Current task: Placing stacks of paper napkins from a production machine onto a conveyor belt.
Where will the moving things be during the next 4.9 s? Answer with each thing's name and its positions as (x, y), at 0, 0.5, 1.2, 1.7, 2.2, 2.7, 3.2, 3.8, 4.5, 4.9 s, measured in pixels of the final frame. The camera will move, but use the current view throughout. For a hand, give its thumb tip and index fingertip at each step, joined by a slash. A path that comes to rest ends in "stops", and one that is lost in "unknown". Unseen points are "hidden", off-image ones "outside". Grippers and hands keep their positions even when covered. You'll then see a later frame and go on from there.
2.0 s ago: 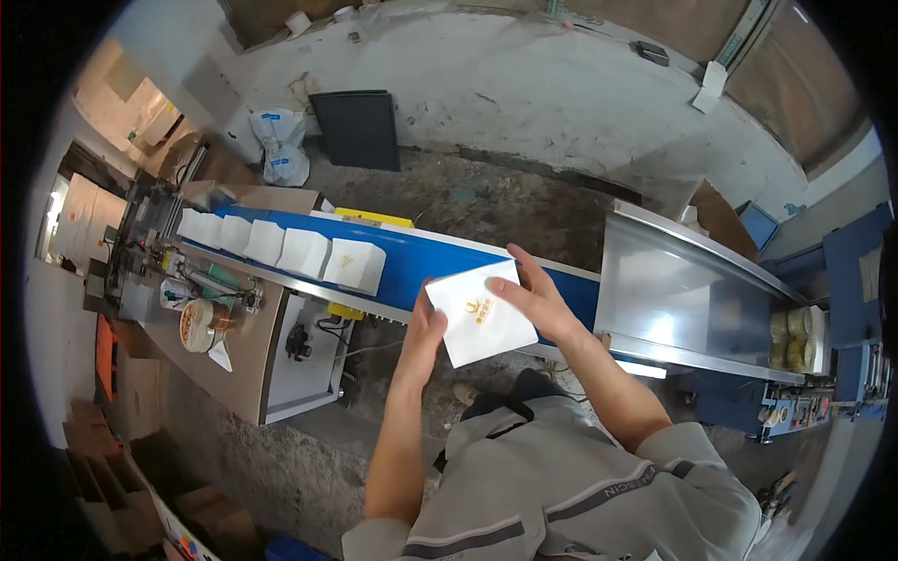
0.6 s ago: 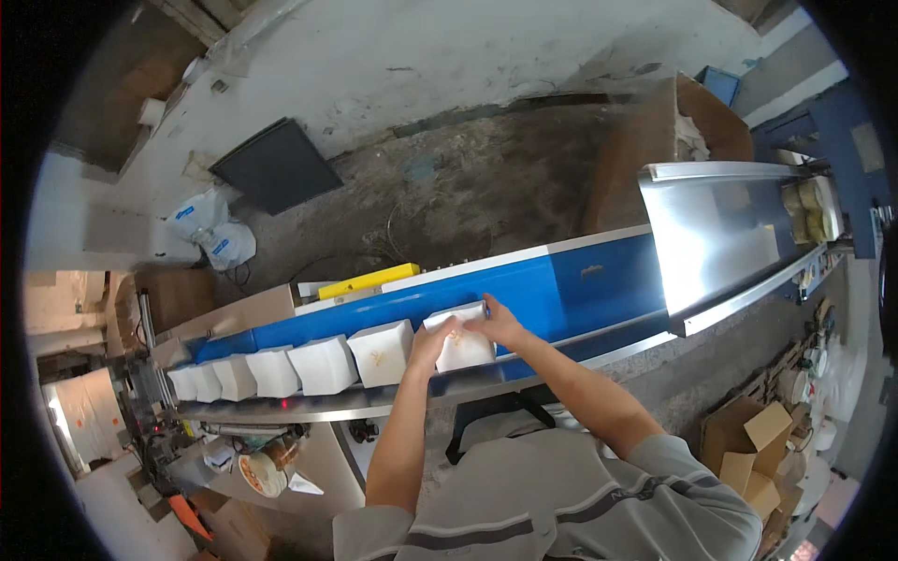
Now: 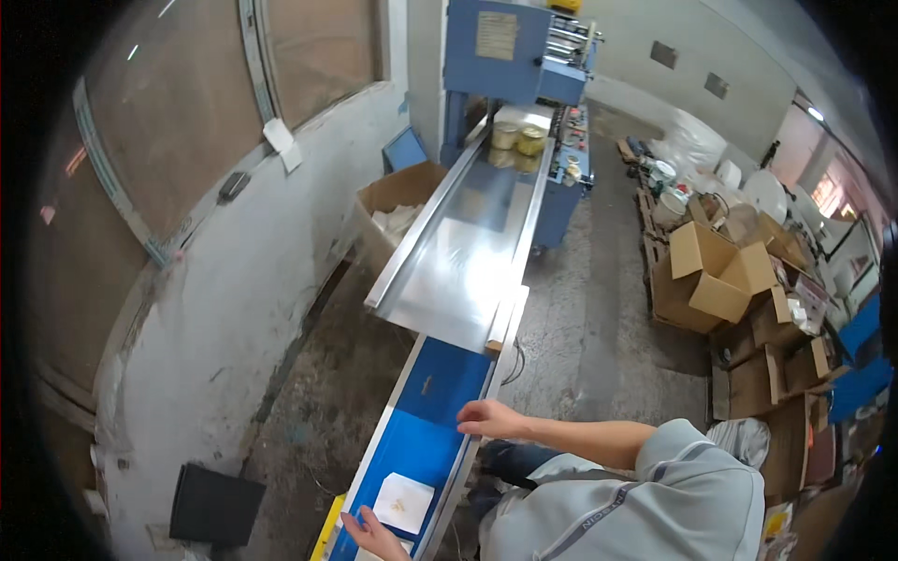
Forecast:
yellow jar with foil top: (530, 140) (530, 140) (530, 140) (530, 140) (530, 140) (530, 140) (530, 140) (534, 142) (556, 112) (582, 135)
left hand: (366, 510)/(347, 513) (498, 446)/(517, 452) (660, 345)/(661, 352) (668, 269)/(668, 275) (607, 223)/(609, 231) (600, 196)/(602, 203) (508, 145)/(498, 157) (505, 152)/(502, 163) (534, 138)/(526, 147) (542, 127)/(525, 132)
right hand: (464, 430)/(463, 422) (536, 443)/(517, 439) (658, 357)/(646, 344) (669, 277)/(660, 271) (624, 244)/(620, 245) (617, 220)/(613, 223) (595, 178)/(592, 182) (541, 150)/(525, 133) (566, 122)/(549, 105) (588, 132)/(576, 133)

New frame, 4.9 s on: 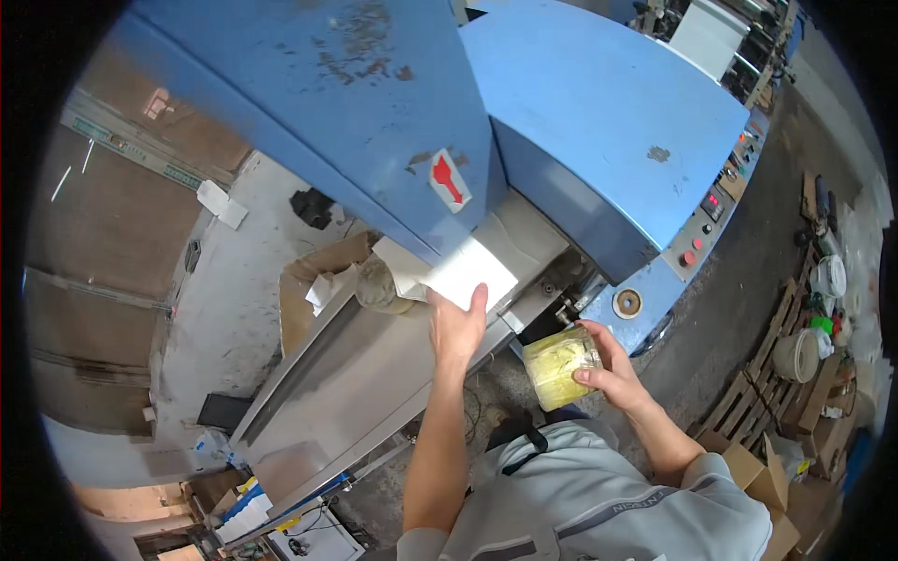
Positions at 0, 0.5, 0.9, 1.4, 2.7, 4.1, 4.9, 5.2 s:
white napkin stack: (470, 275) (465, 274) (426, 332) (309, 440) (298, 451) stops
white napkin stack with gold logo: (401, 264) (401, 264) (401, 264) (401, 264) (406, 267) (326, 308) (344, 380) (333, 385)
yellow jar with foil top: (561, 367) (541, 375) (493, 378) (452, 317) (465, 307) stops
jar with dull brown top: (380, 286) (380, 286) (380, 286) (380, 286) (399, 362) (388, 347) (422, 263) (422, 263)
left hand: (484, 287)/(444, 283) (479, 291)/(445, 286) (417, 361)/(402, 337) (306, 462)/(304, 440) (432, 224)/(417, 238) (317, 301)/(322, 291) (317, 379)/(324, 384) (359, 406)/(318, 378)
right hand: (581, 375)/(582, 325) (554, 385)/(560, 331) (502, 397)/(510, 333) (453, 335)/(441, 284) (394, 388)/(382, 351) (399, 375)/(372, 334) (377, 340)/(378, 342) (381, 339)/(385, 336)

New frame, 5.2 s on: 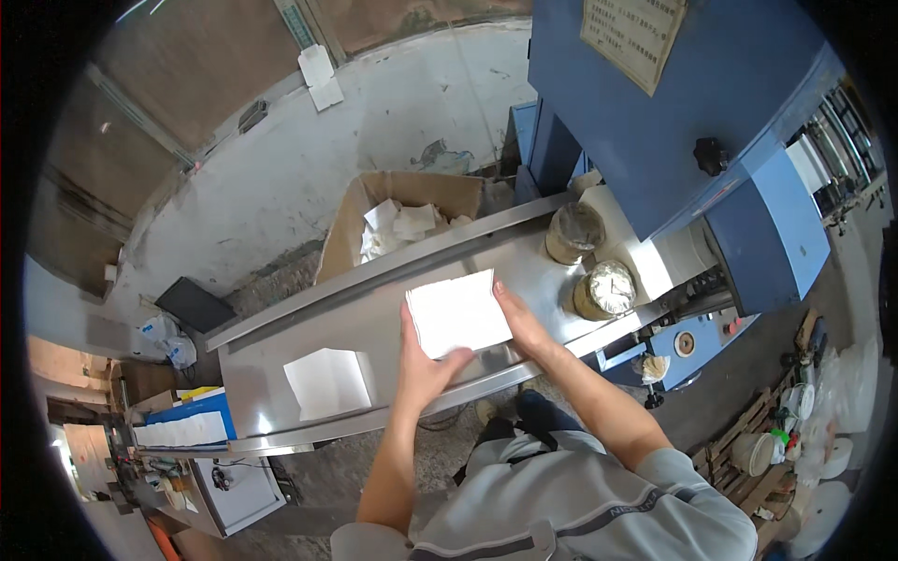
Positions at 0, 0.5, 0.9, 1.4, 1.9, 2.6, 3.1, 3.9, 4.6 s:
white napkin stack with gold logo: (457, 314) (458, 313) (458, 313) (459, 311) (458, 309) (475, 335) (538, 423) (440, 548) (248, 526)
left hand: (474, 349)/(419, 301) (475, 356)/(427, 302) (470, 353)/(427, 300) (469, 352)/(422, 298) (435, 318)/(407, 299) (427, 346)/(464, 320) (480, 395)/(522, 385) (440, 528)/(444, 514) (250, 523)/(248, 504)
right hand: (501, 286)/(487, 286) (480, 356)/(502, 287) (477, 359)/(501, 281) unknown

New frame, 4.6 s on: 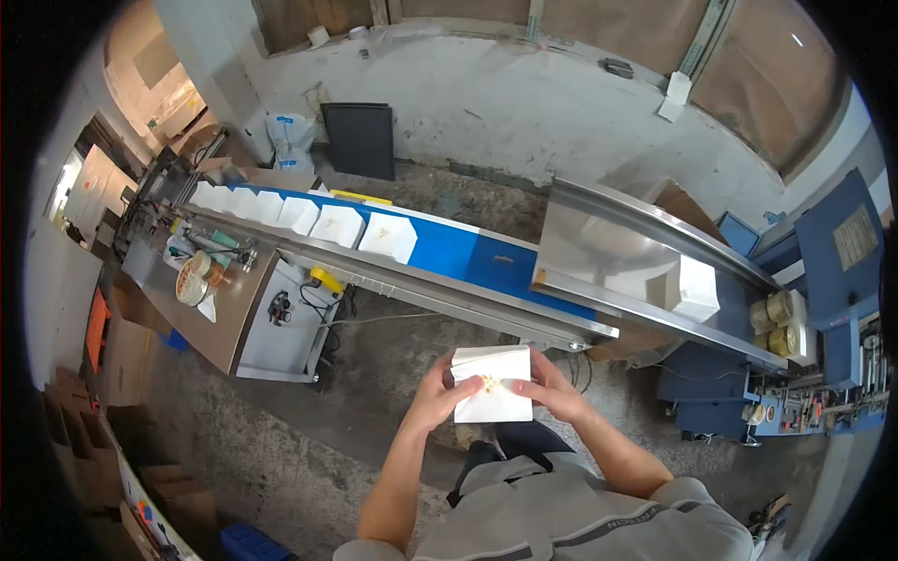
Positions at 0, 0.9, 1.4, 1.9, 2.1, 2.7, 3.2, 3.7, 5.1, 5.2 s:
white napkin stack: (692, 288) (692, 288) (692, 288) (692, 288) (692, 288) (654, 271) (510, 219) (525, 241) (495, 269) (503, 266)
white napkin stack with gold logo: (492, 384) (436, 261) (443, 267) (446, 251) stops
left hand: (486, 382)/(474, 355) (431, 252)/(435, 256) (446, 251)/(448, 256) (434, 208)/(435, 220) (449, 198)/(445, 194) (524, 224)/(520, 239) (499, 220)/(504, 227) (522, 245)/(516, 244) (517, 251)/(503, 255) (515, 236)/(504, 242)
right hand: (518, 384)/(527, 351) (451, 255)/(455, 256) (455, 261)/(461, 264) (469, 251)/(490, 249) (591, 238)/(599, 235) (668, 278)/(670, 291) (548, 226)/(569, 224) (583, 240)/(601, 242) (598, 265)/(614, 262) (600, 268)/(614, 266)

